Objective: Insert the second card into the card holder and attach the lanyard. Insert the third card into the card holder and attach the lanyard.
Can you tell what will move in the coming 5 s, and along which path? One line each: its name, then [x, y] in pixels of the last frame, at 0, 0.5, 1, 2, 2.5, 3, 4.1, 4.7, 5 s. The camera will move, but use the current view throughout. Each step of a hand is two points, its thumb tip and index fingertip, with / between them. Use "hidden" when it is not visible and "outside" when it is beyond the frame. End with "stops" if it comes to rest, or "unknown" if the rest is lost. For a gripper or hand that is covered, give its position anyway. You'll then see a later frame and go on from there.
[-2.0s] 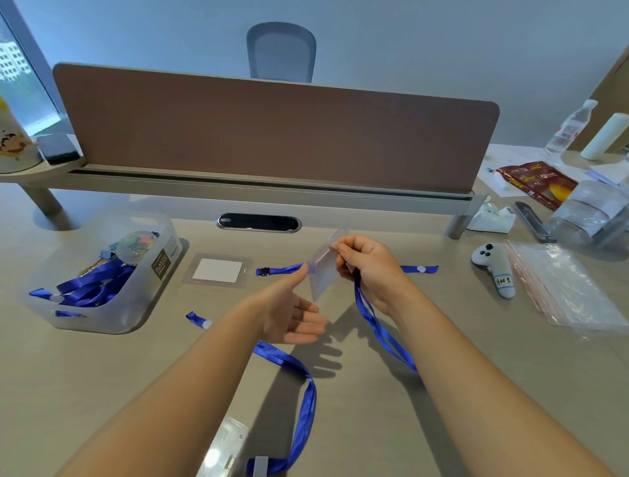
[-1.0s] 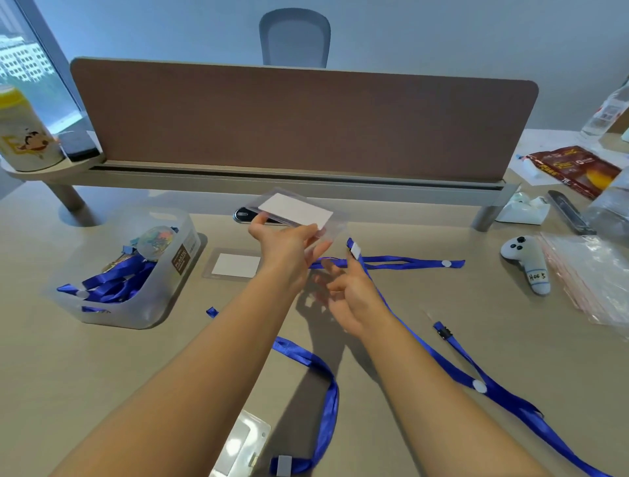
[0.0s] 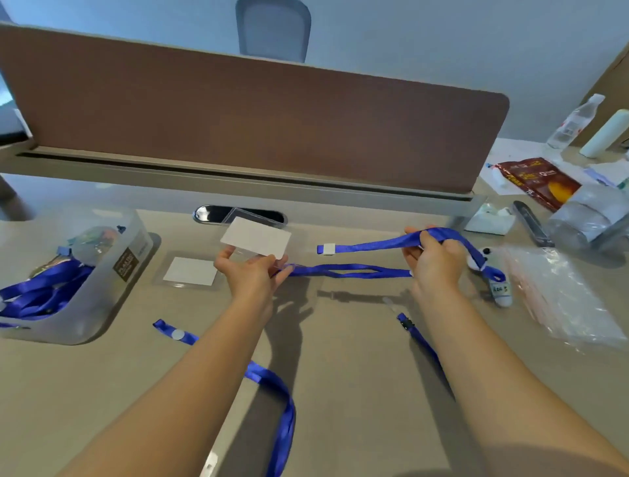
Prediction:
clear card holder with white card: [255, 238] [140, 296] [78, 378] stops
blue lanyard with white clip: [418, 239] [328, 293] [351, 307] stops
clear card holder with white card: [210, 464] [210, 464] [210, 464] [204, 410] [187, 389] [202, 347] [194, 351] [215, 337] [219, 339]
blue lanyard with metal hook: [282, 390] [282, 390] [282, 390] [282, 390] [286, 347] [268, 386] [278, 381] [276, 391] [276, 390]
left hand: [276, 259]/[238, 241] [182, 315]/[149, 305] [168, 336]/[157, 335] [206, 428]/[199, 370] [204, 419]/[204, 392] [178, 358]/[184, 343] [196, 306]/[189, 285] [201, 317]/[204, 292] [200, 309]/[203, 283]
right hand: [422, 236]/[420, 231] [308, 293]/[307, 293] [280, 330]/[275, 337] [226, 375]/[232, 364] [229, 415]/[232, 409] [216, 366]/[207, 367] [228, 309]/[234, 325] [220, 314]/[215, 320] [219, 311]/[213, 311]

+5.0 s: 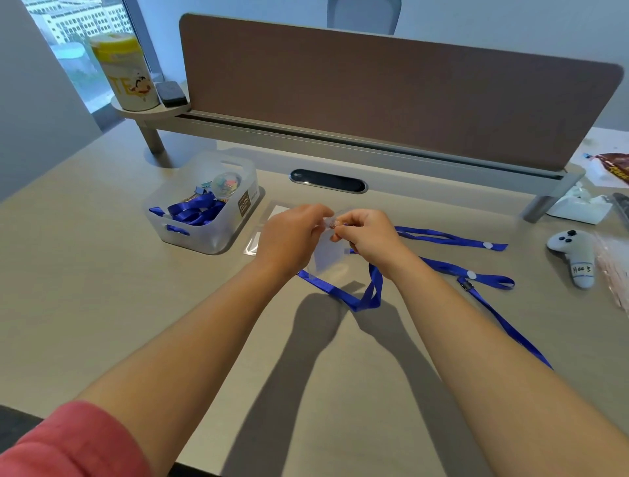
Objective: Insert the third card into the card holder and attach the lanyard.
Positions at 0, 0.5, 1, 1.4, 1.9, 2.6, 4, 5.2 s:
clear card holder with white card: [326, 250] [323, 266] [315, 266] [318, 218] [309, 219] [281, 256] [146, 151] [429, 265]
blue lanyard with metal hook: [361, 303] [368, 304] [360, 299] [347, 287] [355, 300] [369, 286] [117, 166] hidden
blue lanyard with black and white clip: [511, 329] [511, 329] [511, 329] [511, 329] [511, 329] [511, 329] hidden [589, 405]
left hand: [327, 215]/[327, 200] [335, 221]/[329, 220] [324, 211]/[326, 221] [323, 223]/[317, 204] [304, 217]/[303, 215] [275, 252]/[277, 247] [132, 144]/[138, 142] [421, 254]/[422, 255]
right hand: [335, 223]/[327, 226] [335, 227]/[330, 235] [333, 222]/[322, 228] [330, 208]/[323, 213] [334, 242]/[336, 250] [330, 285]/[334, 285] [193, 190]/[200, 182] [463, 311]/[473, 307]

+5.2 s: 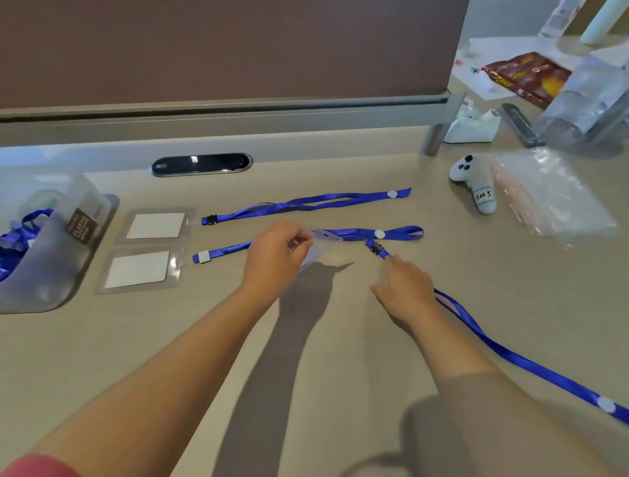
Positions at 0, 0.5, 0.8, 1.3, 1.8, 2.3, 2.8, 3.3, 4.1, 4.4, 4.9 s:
clear card holder with white card: [318, 246] [323, 248] [313, 252] [301, 257] [298, 258] [294, 256] [286, 262] [264, 243] [247, 243] [245, 246] [247, 224]
blue lanyard with black and white clip: [506, 352] [549, 397] [503, 373] [511, 381] [523, 392] [398, 371] [370, 401] [347, 394] [325, 340] [318, 332] [309, 321]
left hand: [306, 236]/[309, 235] [307, 240]/[312, 239] [300, 241]/[304, 236] [288, 241]/[296, 238] [282, 240]/[289, 235] [278, 232]/[289, 215] [275, 232]/[284, 212] [248, 243]/[271, 225] [245, 221]/[253, 224] [245, 223]/[245, 225] [237, 226]/[233, 232]
right hand: [376, 281]/[387, 270] [397, 291]/[396, 291] [364, 287]/[370, 282] [352, 285]/[356, 277] [335, 261]/[326, 257] [315, 234]/[311, 251] [293, 221]/[289, 237] [273, 210]/[268, 236] [253, 229]/[247, 239] [253, 228]/[242, 245] [254, 215]/[238, 231]

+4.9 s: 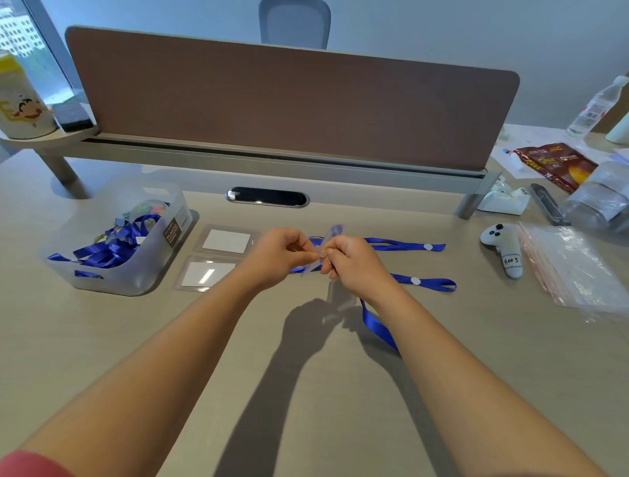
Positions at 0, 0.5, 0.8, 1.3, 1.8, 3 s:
clear card holder with white card: [324, 251] [304, 266] [306, 256] [292, 242] [274, 231] [218, 306]
blue lanyard with black and white clip: [378, 329] [372, 331] [369, 328] [364, 353] [409, 370] [386, 305]
left hand: [318, 251]/[315, 256] [306, 248]/[306, 252] [308, 241]/[304, 247] [286, 254]/[287, 261] [274, 238]/[244, 225] [221, 316]/[188, 305]
right hand: [331, 246]/[314, 256] [312, 248]/[304, 262] [313, 242]/[302, 253] [325, 244]/[309, 248] [291, 314]/[291, 268] [355, 303]/[349, 301]

